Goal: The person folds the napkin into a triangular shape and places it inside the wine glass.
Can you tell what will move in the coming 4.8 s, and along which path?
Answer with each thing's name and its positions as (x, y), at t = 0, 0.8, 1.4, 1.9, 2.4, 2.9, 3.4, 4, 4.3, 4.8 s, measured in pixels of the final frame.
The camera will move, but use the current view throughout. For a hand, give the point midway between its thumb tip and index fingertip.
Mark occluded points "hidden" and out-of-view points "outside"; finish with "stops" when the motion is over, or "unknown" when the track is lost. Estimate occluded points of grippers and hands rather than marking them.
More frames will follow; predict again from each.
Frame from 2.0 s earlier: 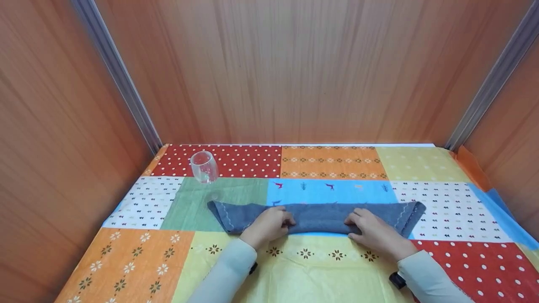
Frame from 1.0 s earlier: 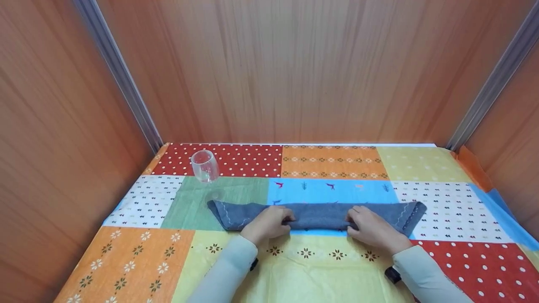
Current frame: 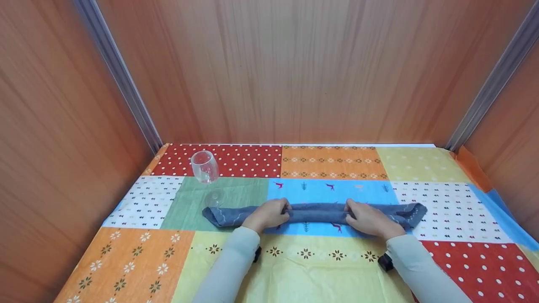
right hand: (342, 215) (343, 215) (344, 221) (345, 221) (341, 227) (344, 224) (342, 219) (341, 213) stops

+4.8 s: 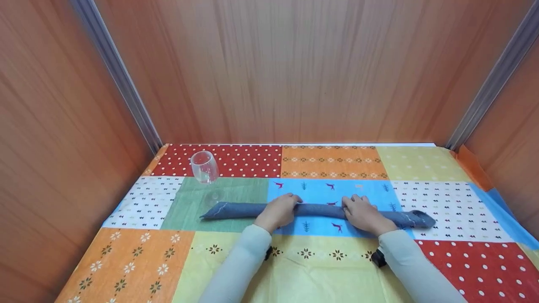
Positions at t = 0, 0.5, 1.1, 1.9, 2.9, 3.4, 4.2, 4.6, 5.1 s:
blue-gray cloth napkin: (318, 210) (319, 210) (318, 210) (318, 212) (324, 191) (326, 176) (331, 169) (331, 168) (331, 184)
left hand: (294, 207) (304, 208) (303, 209) (309, 214) (314, 197) (324, 179) (331, 166) (338, 168) (330, 165)
right hand: (340, 210) (341, 210) (322, 212) (324, 216) (325, 197) (327, 180) (331, 169) (324, 180) (314, 186)

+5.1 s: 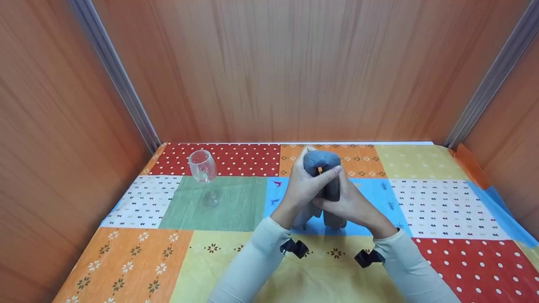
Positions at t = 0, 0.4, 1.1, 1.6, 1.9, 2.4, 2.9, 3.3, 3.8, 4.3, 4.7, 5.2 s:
blue-gray cloth napkin: (329, 183) (331, 174) (340, 186) (375, 184) (391, 183) (405, 185) (407, 187) (407, 186) (405, 187) (403, 188) stops
clear wine glass: (205, 174) (205, 174) (205, 174) (205, 174) (205, 174) (205, 174) (205, 175) (210, 176) (240, 177) (266, 179) (292, 183) (315, 187)
left hand: (329, 164) (333, 168) (316, 172) (264, 185) (237, 194) (202, 188) (205, 181) (210, 182) (239, 184) (266, 188) (292, 193) (315, 196)
right hand: (313, 185) (308, 198) (324, 193) (359, 186) (374, 184) (391, 180) (393, 188) (393, 188) (392, 188) (392, 187) (389, 188) (388, 190)

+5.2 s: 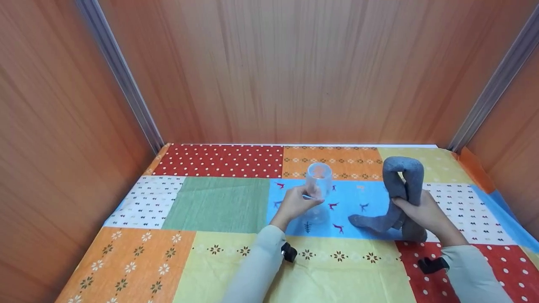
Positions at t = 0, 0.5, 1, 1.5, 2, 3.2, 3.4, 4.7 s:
blue-gray cloth napkin: (403, 191) (402, 192) (397, 192) (381, 194) (373, 200) (367, 177) (372, 175) (371, 148)
left hand: (317, 198) (319, 199) (312, 187) (333, 181) (354, 190) (339, 177) (338, 173) (335, 165)
right hand: (391, 193) (390, 195) (387, 196) (374, 203) (360, 203) (360, 196) (344, 197) (343, 158)

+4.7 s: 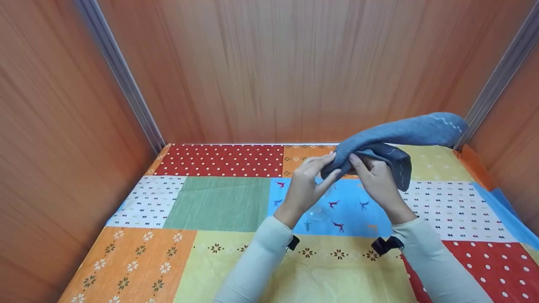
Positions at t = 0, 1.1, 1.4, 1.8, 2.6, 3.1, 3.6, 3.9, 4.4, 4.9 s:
blue-gray cloth napkin: (371, 146) (358, 132) (358, 134) (358, 138) (351, 146) (352, 148) (349, 146) (346, 148) (325, 158) (319, 168)
left hand: (335, 164) (320, 153) (318, 154) (318, 156) (312, 169) (320, 156) (318, 156) (314, 161) (310, 165) (307, 169)
right hand: (342, 157) (328, 149) (327, 152) (327, 156) (322, 164) (327, 163) (325, 156) (324, 159) (325, 169) (329, 174)

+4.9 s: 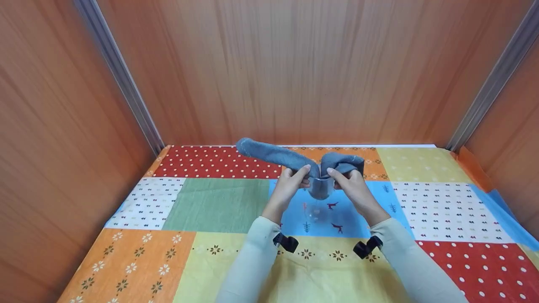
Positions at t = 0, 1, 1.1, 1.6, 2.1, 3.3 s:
left hand: (305, 170) (304, 164) (305, 163) (305, 172) (303, 179) (293, 177)
right hand: (327, 175) (344, 166) (342, 165) (332, 166) (338, 169) (344, 176)

